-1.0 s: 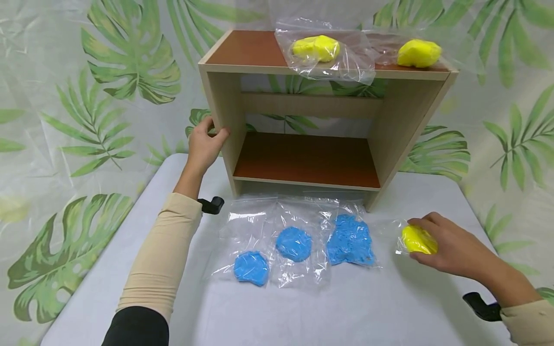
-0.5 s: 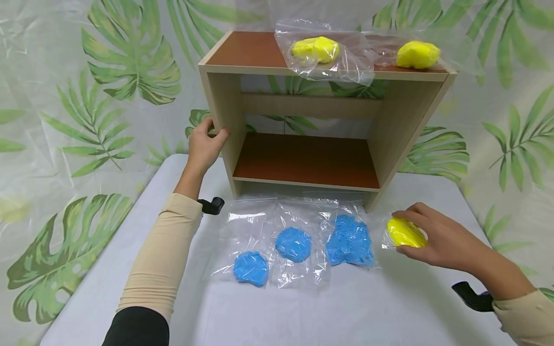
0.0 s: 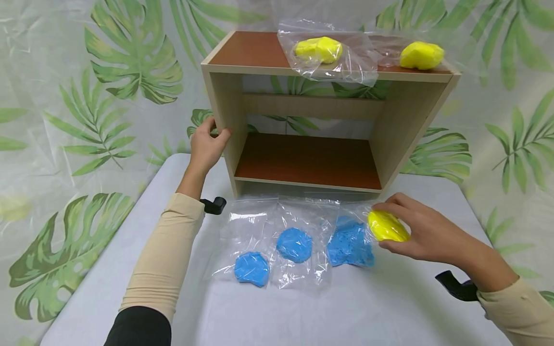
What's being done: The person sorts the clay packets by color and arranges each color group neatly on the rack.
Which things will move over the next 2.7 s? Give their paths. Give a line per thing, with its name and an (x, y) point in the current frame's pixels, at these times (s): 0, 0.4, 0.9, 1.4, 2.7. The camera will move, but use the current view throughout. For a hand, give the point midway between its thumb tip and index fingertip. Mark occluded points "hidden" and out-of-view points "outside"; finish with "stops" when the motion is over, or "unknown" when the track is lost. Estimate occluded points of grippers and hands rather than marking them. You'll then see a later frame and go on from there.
yellow clay packet: (388, 227) (373, 220) (343, 197) (313, 157) (272, 18)
right hand: (377, 228) (364, 221) (337, 197) (314, 157) outside

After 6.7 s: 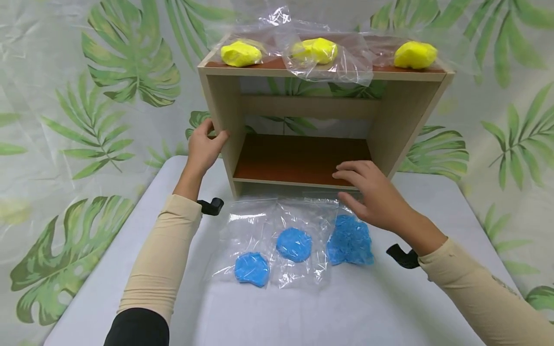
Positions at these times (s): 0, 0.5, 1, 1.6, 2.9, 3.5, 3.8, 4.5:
lumpy blue clay packet: (350, 241) (350, 241) (347, 241) (346, 239) (343, 239) (355, 239) (364, 235) (369, 243)
right hand: (338, 186) (353, 218) (348, 238) (346, 238) (344, 239) (356, 235) (364, 231) (367, 240)

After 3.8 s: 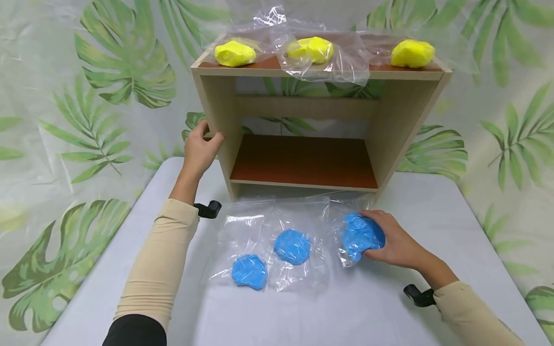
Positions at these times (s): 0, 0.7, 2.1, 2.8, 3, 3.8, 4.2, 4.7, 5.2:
lumpy blue clay packet: (362, 236) (366, 245) (325, 164) (332, 163) (332, 166) (334, 165) (333, 168) (338, 168) (338, 168)
right hand: (362, 232) (365, 242) (330, 165) (338, 162) (338, 164) (340, 160) (334, 167) (292, 230) (290, 244)

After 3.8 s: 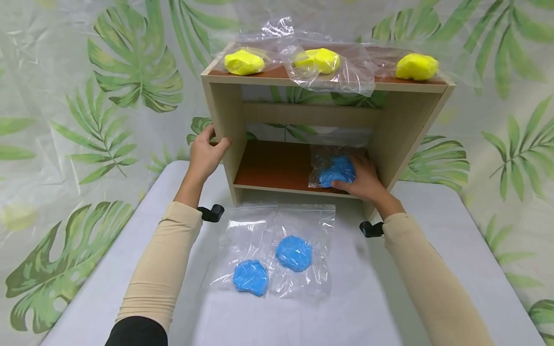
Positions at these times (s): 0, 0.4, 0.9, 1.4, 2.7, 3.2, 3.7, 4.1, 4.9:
round blue clay packet: (294, 254) (294, 254) (294, 254) (291, 251) (303, 233) (295, 227) (291, 204) (289, 186) (287, 164)
right hand: (343, 167) (338, 174) (295, 236) (292, 250) (301, 234) (293, 228) (289, 207) (288, 186) (290, 163)

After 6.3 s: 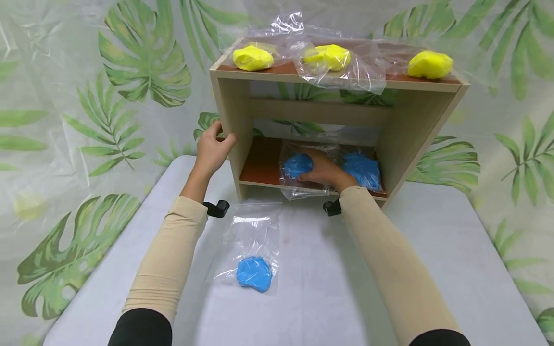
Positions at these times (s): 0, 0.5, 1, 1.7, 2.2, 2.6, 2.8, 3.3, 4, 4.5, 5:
round blue clay packet: (254, 274) (254, 274) (254, 274) (253, 272) (261, 265) (260, 265) (263, 264) (265, 263) (264, 262) (274, 259) (290, 246)
right hand: (302, 165) (302, 161) (275, 203) (254, 266) (266, 261) (268, 264) (269, 263) (268, 262) (266, 260) (275, 257) (289, 245)

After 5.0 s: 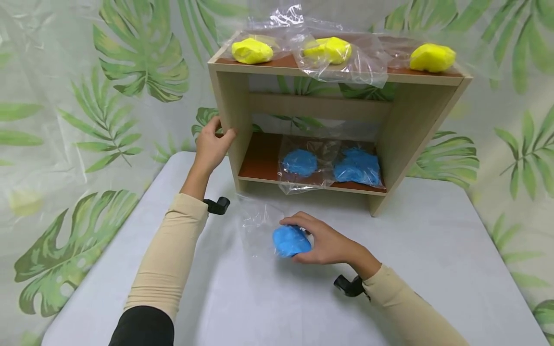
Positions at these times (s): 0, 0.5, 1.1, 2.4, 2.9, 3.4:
round blue clay packet: (291, 241) (311, 218) (346, 168) (279, 149) (271, 161) (271, 164)
right hand: (289, 241) (310, 219) (347, 170) (281, 149) (273, 160) (272, 163)

